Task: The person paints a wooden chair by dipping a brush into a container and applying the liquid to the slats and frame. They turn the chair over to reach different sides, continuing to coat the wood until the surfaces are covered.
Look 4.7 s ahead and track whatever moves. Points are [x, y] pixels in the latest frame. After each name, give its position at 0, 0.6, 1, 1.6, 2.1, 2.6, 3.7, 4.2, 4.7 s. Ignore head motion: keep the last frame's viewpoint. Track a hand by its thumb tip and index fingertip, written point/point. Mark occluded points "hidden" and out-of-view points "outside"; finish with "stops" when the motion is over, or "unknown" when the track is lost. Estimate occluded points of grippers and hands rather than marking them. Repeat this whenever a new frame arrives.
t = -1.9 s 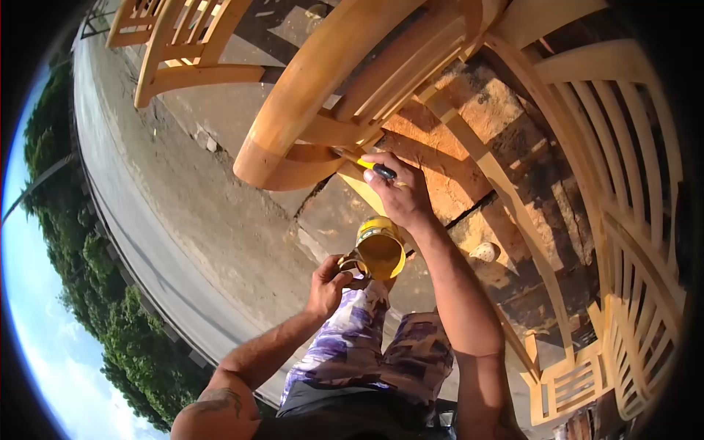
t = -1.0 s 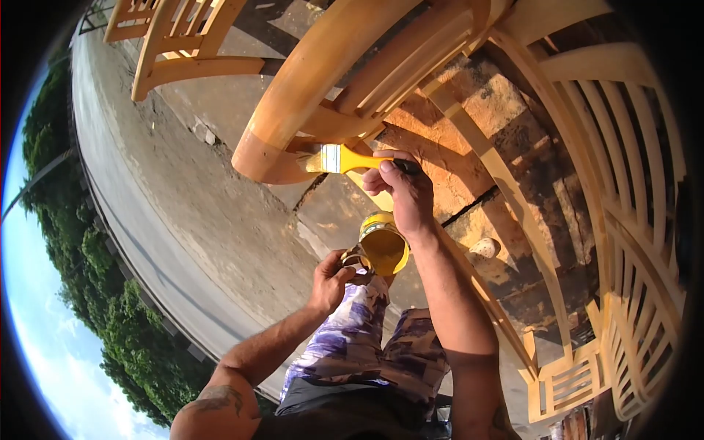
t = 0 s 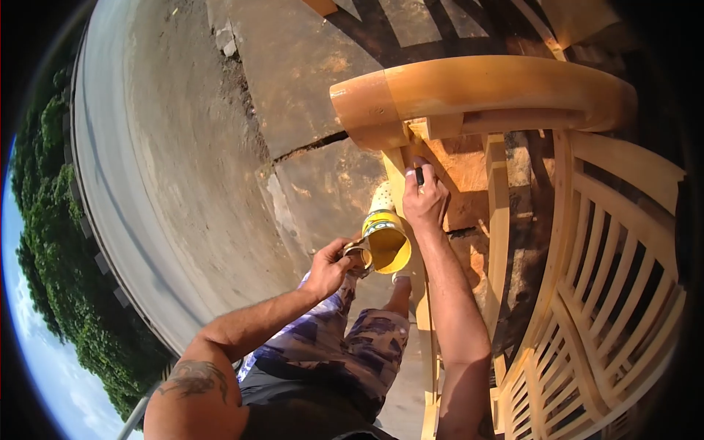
yellow-handled paintbrush: [416, 161] [420, 145] [427, 149] [429, 152] [440, 158] [471, 221] [436, 170] [481, 168] [438, 148]
green and yellow paint can with metal handle: [384, 242] [378, 239] [381, 239] [384, 244] [377, 242] [383, 257] [305, 205] [302, 206] [293, 204]
left hand: [353, 259]/[359, 245] [349, 256]/[354, 245] [350, 257]/[356, 244] [347, 261]/[356, 246] [339, 257]/[349, 243] [345, 276]/[354, 259] [263, 208]/[278, 196] [254, 209]/[270, 196] [248, 208]/[263, 195]
right hand: [411, 172]/[416, 164] [417, 156]/[421, 146] [427, 161]/[431, 152] [429, 168]/[436, 160] [440, 168]/[438, 155] [483, 250]/[477, 235] [444, 205]/[449, 191] [479, 193]/[485, 186] [440, 178]/[453, 168]

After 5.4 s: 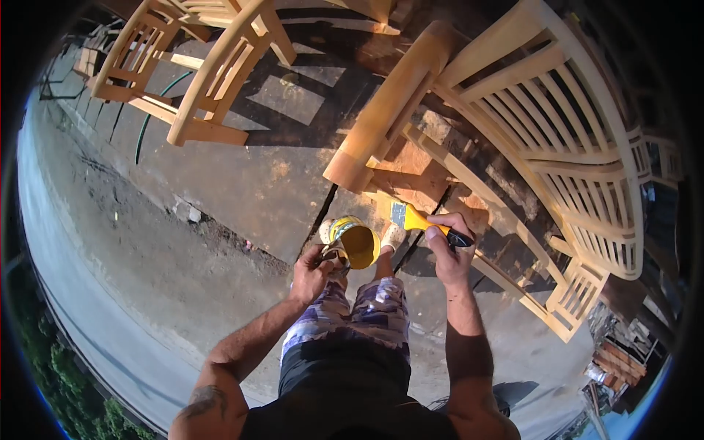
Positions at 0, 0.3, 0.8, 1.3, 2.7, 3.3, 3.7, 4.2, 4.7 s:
yellow-handled paintbrush: [418, 221] [397, 293] [338, 292] [176, 148] hidden outside [511, 53] [443, 97] [396, 150]
green and yellow paint can with metal handle: [353, 243] [361, 250] [326, 240] [195, 150] outside outside outside [434, 15] [461, 18]
left hand: [329, 265]/[333, 251] [328, 275]/[335, 256] [294, 276]/[295, 249] [173, 178]/[185, 157] outside outside outside outside outside
right hand: [432, 229]/[433, 223] [414, 305]/[415, 292] [351, 302]/[338, 288] [182, 159]/[172, 138] unknown

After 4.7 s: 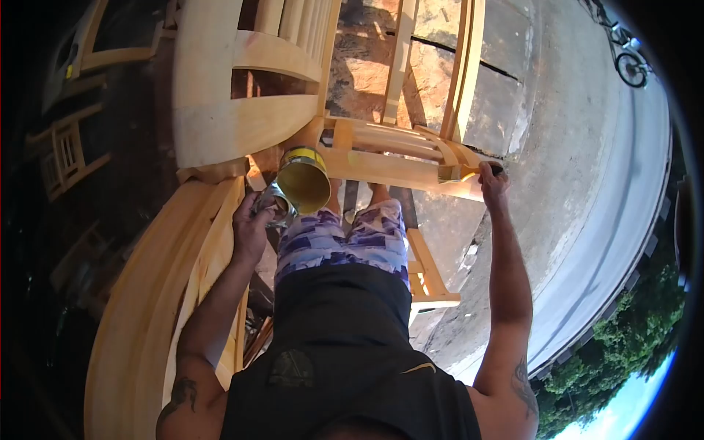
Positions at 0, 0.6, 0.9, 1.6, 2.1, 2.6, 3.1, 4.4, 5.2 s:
yellow-handled paintbrush: [468, 172] [354, 135] [421, 145] [414, 152] [448, 175] [349, 191] [503, 227] [522, 207] [428, 122]
green and yellow paint can with metal handle: [301, 183] [294, 193] [301, 187] [306, 186] [305, 183] [303, 180] [322, 177] [375, 204] [314, 187]
left hand: [270, 210]/[272, 196] [263, 220]/[265, 207] [269, 214]/[272, 200] [272, 212]/[275, 196] [272, 210]/[276, 194] [268, 205]/[271, 188] [278, 203]/[285, 185] [336, 234]/[340, 210] [281, 216]/[283, 202]
right hand: [483, 162]/[481, 168] [361, 119]/[367, 124] [426, 135]/[429, 136] [411, 150]/[418, 150] [461, 171]/[463, 172] [354, 207]/[357, 202] [497, 236]/[500, 233] [521, 204]/[523, 201] [448, 113]/[444, 117]

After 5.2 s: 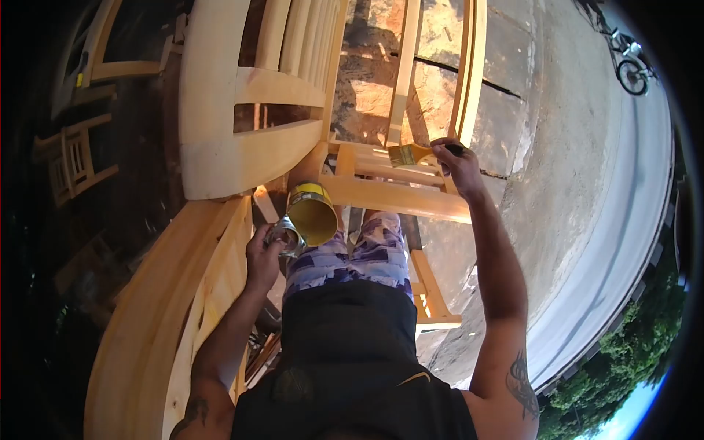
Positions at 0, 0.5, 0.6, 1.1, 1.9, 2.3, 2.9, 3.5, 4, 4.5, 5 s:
yellow-handled paintbrush: [419, 153] [390, 112] [382, 114] [371, 133] [369, 133] [360, 135] [364, 141] [408, 135] [407, 140] [406, 141] [400, 138]
green and yellow paint can with metal handle: [310, 216] [312, 204] [312, 205] [316, 205] [319, 202] [322, 196] [322, 190] [325, 188] [327, 185] stops
left hand: [280, 242]/[282, 229] [284, 234]/[284, 224] [284, 235]/[284, 225] [287, 233]/[287, 226] [290, 228]/[289, 221] [292, 224]/[292, 216] [292, 217]/[292, 209] [294, 216]/[294, 207] [298, 212]/[297, 202] stops
right hand: [437, 144]/[434, 148] [389, 102]/[394, 113] [381, 106]/[387, 114] [373, 126]/[374, 126] [368, 137]/[367, 134] [362, 137]/[360, 134] [371, 142]/[369, 139] [406, 138]/[408, 136] [398, 137]/[410, 138] [400, 139]/[410, 138] [394, 136]/[401, 134]

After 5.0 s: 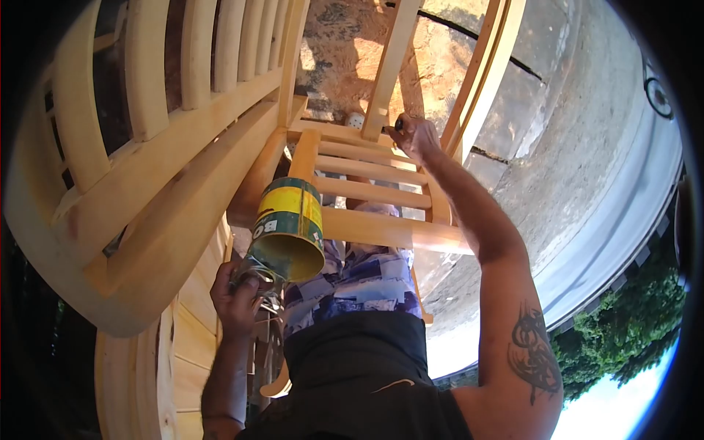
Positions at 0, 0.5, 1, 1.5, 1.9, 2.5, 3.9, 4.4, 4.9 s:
yellow-handled paintbrush: [396, 132] [405, 136] [390, 136] [338, 121] [349, 126] [412, 184] [426, 205] [446, 179] [372, 106]
green and yellow paint can with metal handle: [287, 230] [285, 224] [285, 221] [286, 221] [286, 212] [300, 177] [320, 181] [310, 196] [290, 238]
left hand: [249, 280]/[247, 264] [248, 276]/[244, 259] [247, 272]/[245, 256] [248, 273]/[247, 255] [249, 266]/[246, 246] [268, 228]/[267, 205] [290, 233]/[286, 207] [275, 251]/[271, 224] [251, 294]/[249, 276]
right hand: [388, 130]/[398, 126] [397, 134]/[409, 131] [385, 129]/[398, 129] [334, 116]/[348, 115] [345, 122]/[356, 117] [477, 195]/[478, 167] [465, 227]/[470, 211] [499, 174]/[484, 162] [406, 97]/[398, 98]

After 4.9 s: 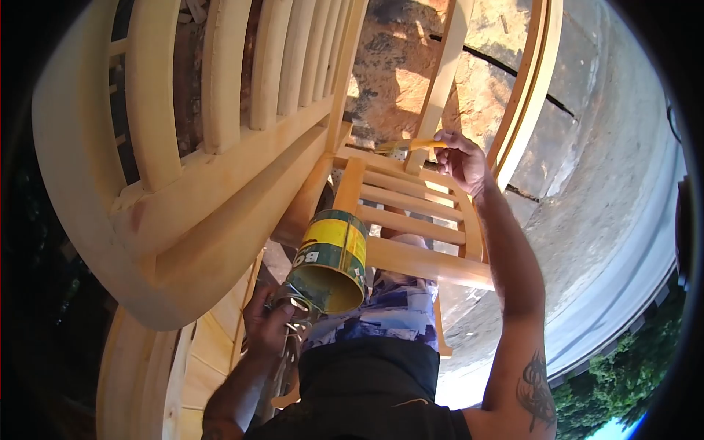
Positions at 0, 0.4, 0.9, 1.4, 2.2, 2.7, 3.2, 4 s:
yellow-handled paintbrush: [416, 144] [366, 131] [359, 126] [366, 132] [346, 135] [345, 137] [346, 135] [397, 141]
green and yellow paint can with metal handle: [329, 262] [314, 272] stops
left hand: [286, 308]/[285, 292] [273, 315]/[269, 298] stops
right hand: [448, 137]/[440, 137] [376, 117]/[379, 123] [366, 112]/[370, 122] [367, 119]/[372, 128] [350, 124]/[352, 132] [348, 134]/[348, 136] [349, 131]/[353, 132] [390, 118]/[395, 119]

